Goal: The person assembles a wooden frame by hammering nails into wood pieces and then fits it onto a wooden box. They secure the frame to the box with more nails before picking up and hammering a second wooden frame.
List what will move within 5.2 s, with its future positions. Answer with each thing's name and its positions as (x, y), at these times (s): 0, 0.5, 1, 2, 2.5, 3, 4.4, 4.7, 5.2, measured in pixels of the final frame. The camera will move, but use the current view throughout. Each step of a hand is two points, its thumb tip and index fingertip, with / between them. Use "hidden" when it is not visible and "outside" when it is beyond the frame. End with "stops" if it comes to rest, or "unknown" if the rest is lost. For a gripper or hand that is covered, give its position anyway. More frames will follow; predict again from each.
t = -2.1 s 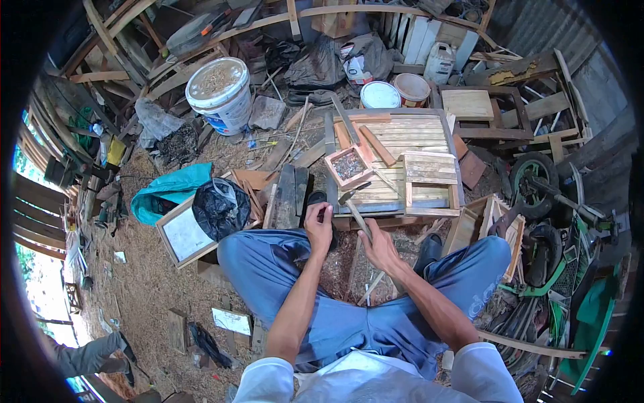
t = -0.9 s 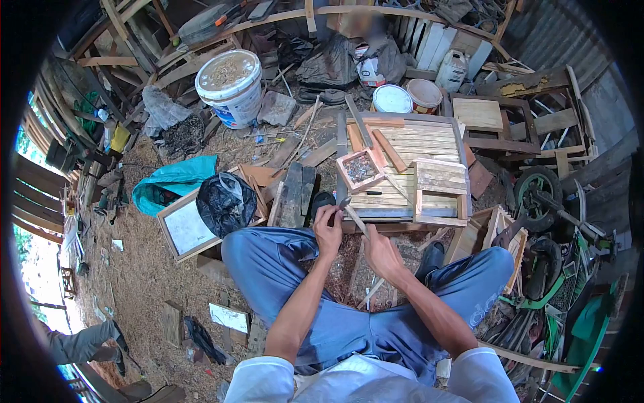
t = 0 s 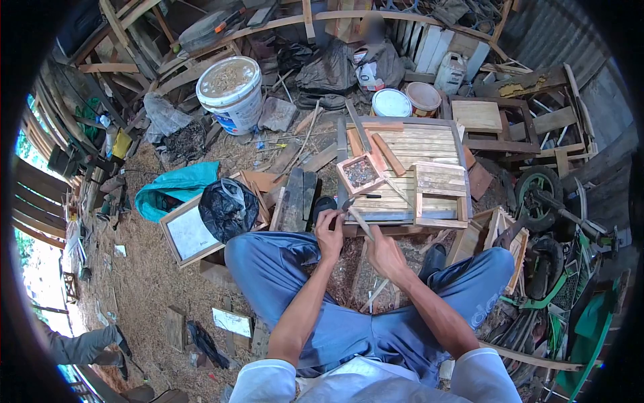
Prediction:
wooden-handled hammer: (364, 226) (418, 213) (445, 219) (492, 221) (475, 215) (473, 209) stops
small nail: (341, 212) (375, 202) (425, 220) hidden hidden hidden (466, 195) stops
left hand: (341, 216)/(338, 213) (376, 212)/(371, 198) (419, 216)/(417, 207) (460, 177)/(457, 174) (459, 174)/(461, 169) (460, 173)/(460, 169) (463, 193)/(465, 190) stops
right hand: (369, 238)/(373, 232) (407, 224)/(407, 215) (433, 224)/(434, 219) (487, 219)/(487, 218) (468, 215)/(473, 212) (462, 214)/(467, 208) (463, 211)/(472, 206) stops

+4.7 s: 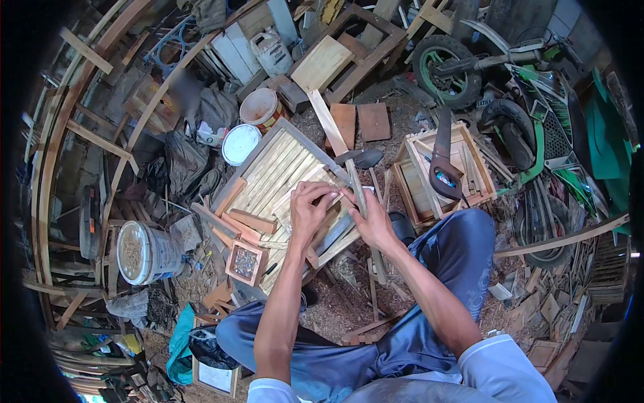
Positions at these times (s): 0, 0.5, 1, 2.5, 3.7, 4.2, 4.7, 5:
right hand: (352, 210)/(358, 191) (352, 210)/(356, 193) (353, 209)/(357, 193) (367, 223)/(375, 215) stops

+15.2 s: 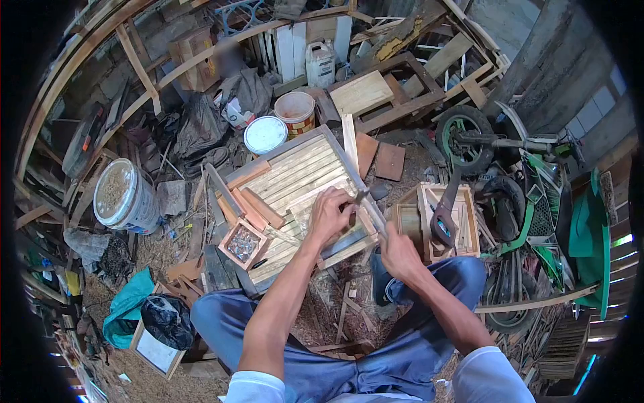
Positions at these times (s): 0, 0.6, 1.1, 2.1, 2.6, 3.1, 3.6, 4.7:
wooden-handled hammer: (377, 220) (389, 208) (381, 203) (354, 205) (351, 211) (344, 217) (346, 219) (352, 220)
left hand: (355, 206)/(352, 203) (346, 200)/(350, 197) (341, 198)/(345, 196) (329, 239)/(327, 224) (327, 233)/(330, 213) (327, 232)/(327, 218) (325, 234)/(328, 223) (279, 248)/(279, 240)
right hand: (382, 233)/(390, 229) (387, 219)/(392, 216) (381, 216)/(385, 206) (345, 221)/(351, 212) (343, 219)/(347, 212) (342, 223)/(350, 221) (341, 226)/(351, 225) (339, 227)/(343, 228)

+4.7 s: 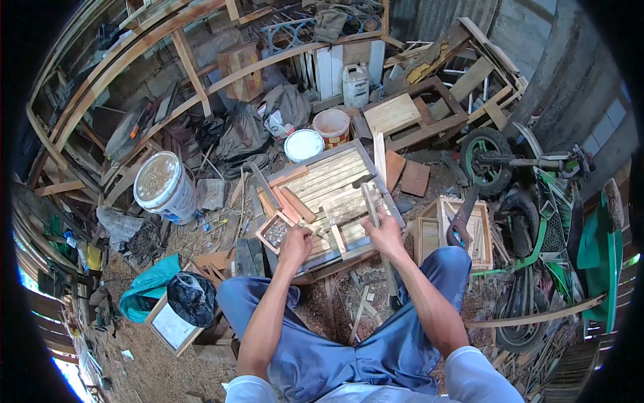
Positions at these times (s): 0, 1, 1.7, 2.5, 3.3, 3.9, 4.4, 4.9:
wooden-handled hammer: (374, 218) (503, 255) (489, 261) (489, 260) (497, 211) (391, 186) (382, 200) (393, 205)
thin pale wooden slat: hidden hidden hidden (475, 242) (473, 194) (355, 211) (356, 218) (358, 222)
left hand: (309, 237)/(311, 231) (481, 237)/(484, 237) (473, 235)/(481, 234) (479, 227)/(480, 218) (457, 177)/(454, 175) (325, 215)/(326, 214) (331, 229)/(328, 228) (332, 233)/(330, 232)
right hand: (363, 222)/(366, 224) (499, 250)/(497, 251) (485, 257)/(482, 258) (486, 257)/(484, 259) (490, 211)/(489, 211) (390, 199)/(391, 197) (385, 213)/(389, 206) (389, 215)/(392, 210)

